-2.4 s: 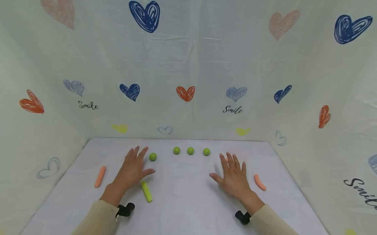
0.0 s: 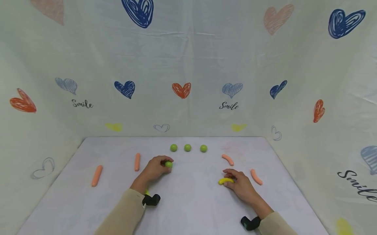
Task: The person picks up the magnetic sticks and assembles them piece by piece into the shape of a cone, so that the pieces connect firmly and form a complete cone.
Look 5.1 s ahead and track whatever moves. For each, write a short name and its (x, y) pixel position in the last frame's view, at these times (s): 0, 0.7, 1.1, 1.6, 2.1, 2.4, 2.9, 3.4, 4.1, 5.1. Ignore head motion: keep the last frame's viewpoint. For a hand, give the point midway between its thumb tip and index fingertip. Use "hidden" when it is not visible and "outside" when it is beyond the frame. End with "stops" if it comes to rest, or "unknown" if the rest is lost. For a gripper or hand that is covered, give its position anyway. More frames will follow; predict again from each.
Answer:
green magnetic ball: (168, 165) (174, 168) (180, 171) (185, 173) (187, 173) (188, 172) (188, 172) (189, 173) stops
yellow curved magnetic stick: (226, 180) (223, 178) (219, 174) (201, 171) (197, 173) (197, 179) (188, 185) (185, 184) stops
left hand: (169, 167) (176, 170) (180, 174) (185, 176) (187, 176) (186, 175) (186, 174) (185, 175) (184, 186) (183, 186)
right hand: (223, 179) (221, 181) (217, 176) (198, 174) (195, 176) (194, 177) (190, 183) (188, 184) (191, 183) (223, 157)

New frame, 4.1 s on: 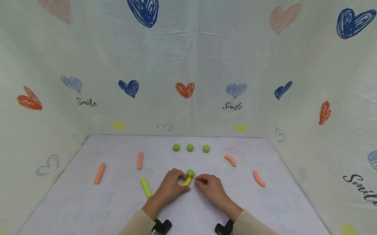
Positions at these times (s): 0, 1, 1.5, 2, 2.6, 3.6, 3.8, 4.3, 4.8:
pink curved magnetic stick: (231, 160) (229, 158) (229, 158) (225, 159) (224, 159) (216, 159) (208, 162) (200, 166) (198, 167)
right hand: (193, 183) (226, 158) (228, 158) (224, 161) (223, 158) (214, 157) (206, 160) (198, 165) (196, 166)

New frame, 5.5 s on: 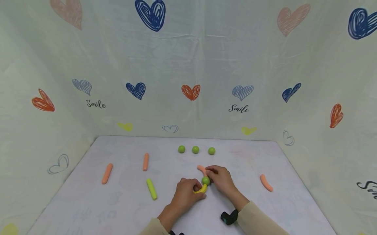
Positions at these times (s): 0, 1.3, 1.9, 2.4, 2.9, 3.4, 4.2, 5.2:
green magnetic ball: (181, 149) (181, 149) (181, 149) (181, 149) (181, 149) (181, 150) (189, 166) (193, 168)
left hand: (202, 195) (194, 183) (183, 160) (181, 147) (180, 150) (179, 152) (188, 168) (193, 170)
right hand: (204, 172) (206, 182) stops

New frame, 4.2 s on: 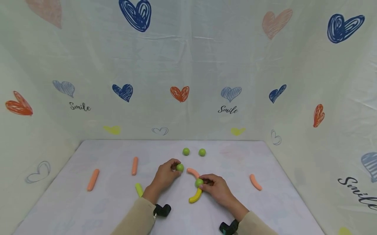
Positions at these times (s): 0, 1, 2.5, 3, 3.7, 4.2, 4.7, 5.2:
green magnetic ball: (199, 183) (199, 183) (195, 188) (190, 193) (187, 193) (181, 187) hidden hidden
yellow curved magnetic stick: (196, 196) (196, 197) (187, 200) (185, 198) (180, 193) (177, 183) (174, 173) (175, 169)
pink curved magnetic stick: (194, 172) (194, 173) (194, 177) (193, 179) (197, 185) (193, 188) (194, 187) (189, 188)
green magnetic ball: (180, 168) (184, 170) (186, 171) (186, 172) (196, 174) (199, 178) (200, 178) (198, 182)
left hand: (178, 170) (183, 172) (184, 184) (188, 199) (184, 194) (176, 185) (191, 189) (181, 188)
right hand: (197, 184) (197, 184) (195, 190) (190, 194) (194, 191) (197, 188) (200, 186) (206, 185)

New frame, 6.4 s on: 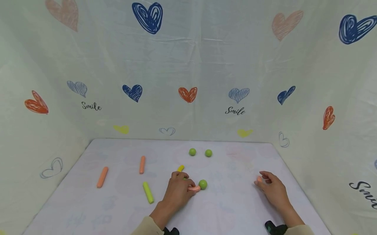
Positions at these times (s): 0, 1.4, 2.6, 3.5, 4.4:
pink curved magnetic stick: (260, 180) (257, 176) (247, 173) (222, 174) (209, 177)
right hand: (258, 178) (258, 176) (247, 170) (222, 171) (210, 174)

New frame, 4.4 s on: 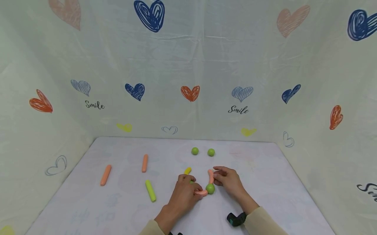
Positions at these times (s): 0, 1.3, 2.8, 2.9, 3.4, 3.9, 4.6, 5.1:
green magnetic ball: (192, 183) hidden (194, 187) (194, 187) (194, 187) (195, 188) (193, 189) (194, 192)
yellow curved magnetic stick: (187, 172) (188, 172) (190, 176) (189, 176) (188, 176) (189, 177) (191, 174) (189, 181)
left hand: (201, 196) (201, 196) (204, 198) (204, 198) (202, 198) (203, 199) (199, 192) (191, 159)
right hand: (212, 174) (212, 172) (211, 176) (212, 176) (212, 181) (211, 189) stops

